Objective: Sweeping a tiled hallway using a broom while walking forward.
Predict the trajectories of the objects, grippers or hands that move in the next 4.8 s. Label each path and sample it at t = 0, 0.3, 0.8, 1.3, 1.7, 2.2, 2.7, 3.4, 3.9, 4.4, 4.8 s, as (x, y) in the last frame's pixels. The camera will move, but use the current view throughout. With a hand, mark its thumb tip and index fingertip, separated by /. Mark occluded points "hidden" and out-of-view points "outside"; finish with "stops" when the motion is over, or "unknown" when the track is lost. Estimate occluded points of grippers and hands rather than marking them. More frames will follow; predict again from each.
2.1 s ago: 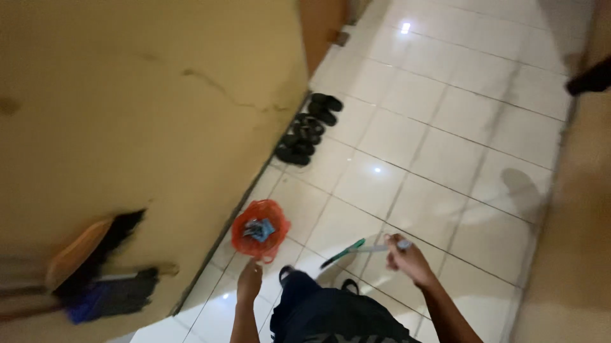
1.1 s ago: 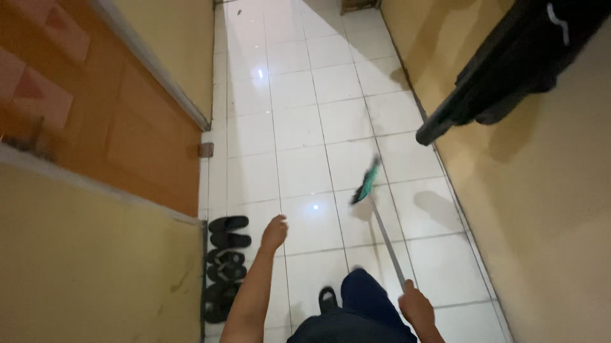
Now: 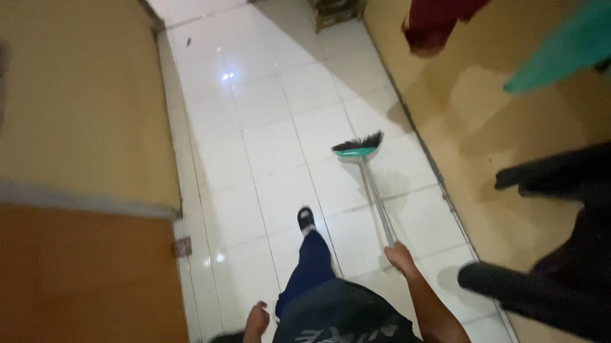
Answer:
green broom with black bristles and gray handle: (374, 193) (360, 153) (350, 82) (362, 21) (335, 28) (315, 30) (345, 6) (305, 31) (344, 27) (297, 54) (317, 13)
left hand: (271, 320)/(274, 315) (258, 166)/(261, 157) (301, 87)/(308, 73) (263, 64)/(259, 53) (279, 76)/(279, 68) (285, 63)/(290, 59) (263, 79)/(265, 80) (270, 74)/(270, 75) (266, 83)/(267, 84) (269, 84)/(270, 86) (268, 80)/(267, 82)
right hand: (385, 246)/(391, 246) (363, 191)/(364, 203) (355, 116)/(356, 119) (355, 52)/(354, 58) (327, 51)/(335, 55) (327, 52)/(328, 57) (338, 29)/(340, 35) (314, 49)/(318, 55) (334, 49)/(342, 54) (299, 76)/(305, 80) (327, 34)/(330, 40)

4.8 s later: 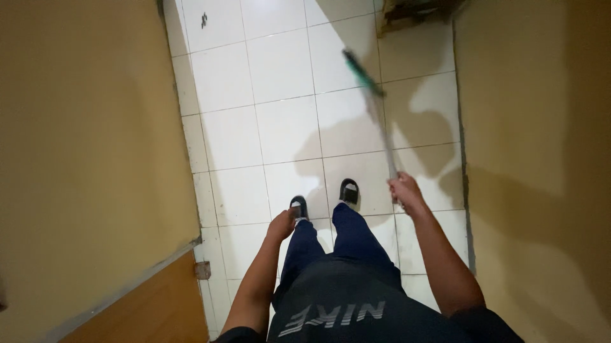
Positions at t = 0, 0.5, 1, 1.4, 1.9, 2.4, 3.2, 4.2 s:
green broom with black bristles and gray handle: (382, 129) (399, 133) (353, 148) (420, 99) (362, 142) (391, 100) (323, 130) (359, 102)
left hand: (296, 218)/(295, 212) (291, 224)/(291, 218) (293, 210)/(291, 205) (296, 209)/(296, 194) (300, 200)/(303, 190) (294, 165)/(300, 159) (317, 161)/(315, 174) (308, 123)/(299, 127)
right hand: (388, 180)/(389, 177) (368, 176)/(386, 170) (363, 186)/(363, 184) (408, 152)/(416, 145) (350, 189)/(363, 181) (382, 157)/(391, 150) (305, 172)/(305, 176) (355, 215)/(349, 215)

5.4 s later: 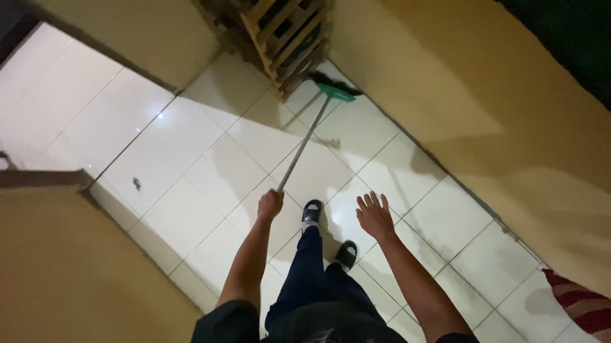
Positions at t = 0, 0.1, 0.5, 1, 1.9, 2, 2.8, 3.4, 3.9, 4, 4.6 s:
green broom with black bristles and gray handle: (306, 140) (309, 136) (287, 180) (290, 179) (267, 204) (260, 216) (284, 162) (249, 229) (309, 167) (304, 169) (257, 224)
left hand: (283, 191)/(277, 199) (286, 178)/(280, 184) (266, 229)/(261, 232) (266, 234)/(258, 244) (246, 257)/(241, 269) (238, 271)/(234, 289) (260, 205)/(254, 211) (227, 294)/(222, 308) (280, 201)/(275, 206) (274, 211)/(270, 213) (242, 291)/(237, 305)
right hand: (357, 210)/(358, 199) (361, 211)/(363, 202) (372, 242)/(376, 238) (355, 244)/(358, 242) (362, 252)/(364, 255) (361, 243)/(362, 246) (355, 250)/(359, 251) (357, 242)/(358, 246) (368, 261)/(370, 263) (372, 264)/(374, 266) (365, 246)/(366, 248)

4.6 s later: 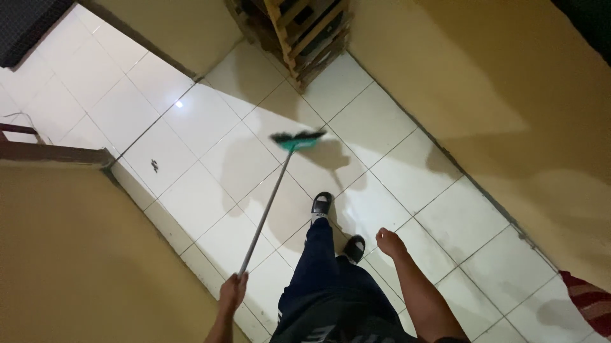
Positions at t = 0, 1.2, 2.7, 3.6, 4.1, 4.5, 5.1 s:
green broom with black bristles and gray handle: (269, 204) (267, 208) (304, 209) (345, 206) (347, 132) (311, 178) (333, 165)
left hand: (252, 268)/(246, 281) (240, 253)/(235, 264) (290, 262)/(287, 273) (329, 250)/(321, 245) (278, 207)/(273, 201) (273, 225)/(271, 217) (296, 218)/(296, 205)
right hand: (377, 233)/(378, 235) (342, 198)/(339, 185) (355, 233)/(356, 221) (345, 242)/(346, 247) (341, 170)/(343, 173) (306, 213)/(308, 227) (359, 220)/(364, 216)

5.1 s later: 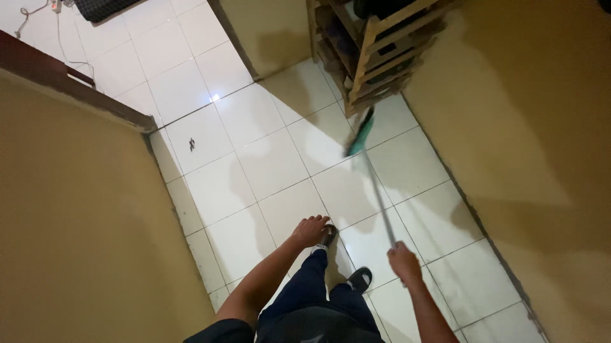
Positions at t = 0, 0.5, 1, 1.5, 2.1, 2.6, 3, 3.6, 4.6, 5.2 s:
green broom with black bristles and gray handle: (376, 191) (375, 214) (338, 228) (406, 214) (324, 210) (385, 210) (398, 223) (343, 201) (347, 168) (326, 117)
left hand: (329, 229)/(330, 218) (321, 241)/(319, 231) (333, 247)/(333, 237) (336, 235)/(335, 228) (315, 227)/(316, 223) (332, 222)/(333, 220) (327, 226)/(328, 222) (310, 223)/(311, 219) (318, 202)/(316, 199) (303, 214)/(299, 215)
right hand: (390, 249)/(393, 247) (359, 251)/(363, 247) (362, 272)/(361, 269) (390, 252)/(397, 247) (320, 254)/(322, 255) (378, 266)/(382, 264) (367, 256)/(376, 257) (358, 243)/(360, 242) (353, 205)/(356, 204) (359, 143)/(358, 143)

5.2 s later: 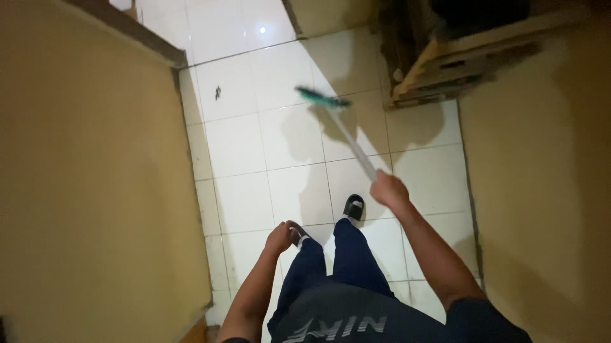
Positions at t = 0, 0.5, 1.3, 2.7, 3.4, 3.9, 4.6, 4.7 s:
green broom with black bristles and gray handle: (350, 140) (360, 88) (337, 135) (359, 235) (308, 234) (359, 251) (332, 236) (312, 234)
left hand: (297, 229)/(293, 225) (287, 248)/(287, 245) (287, 210)/(288, 205) (262, 240)/(269, 234) (271, 259)/(277, 251) (296, 268)/(305, 262) (295, 266)/(295, 264) (290, 273)/(295, 272)
right hand: (375, 184)/(376, 178) (365, 131)/(373, 121) (358, 184)/(361, 175) (345, 283)/(352, 278) (284, 269)/(299, 264) (352, 306)/(357, 299) (303, 269)/(312, 264) (293, 269)/(300, 265)

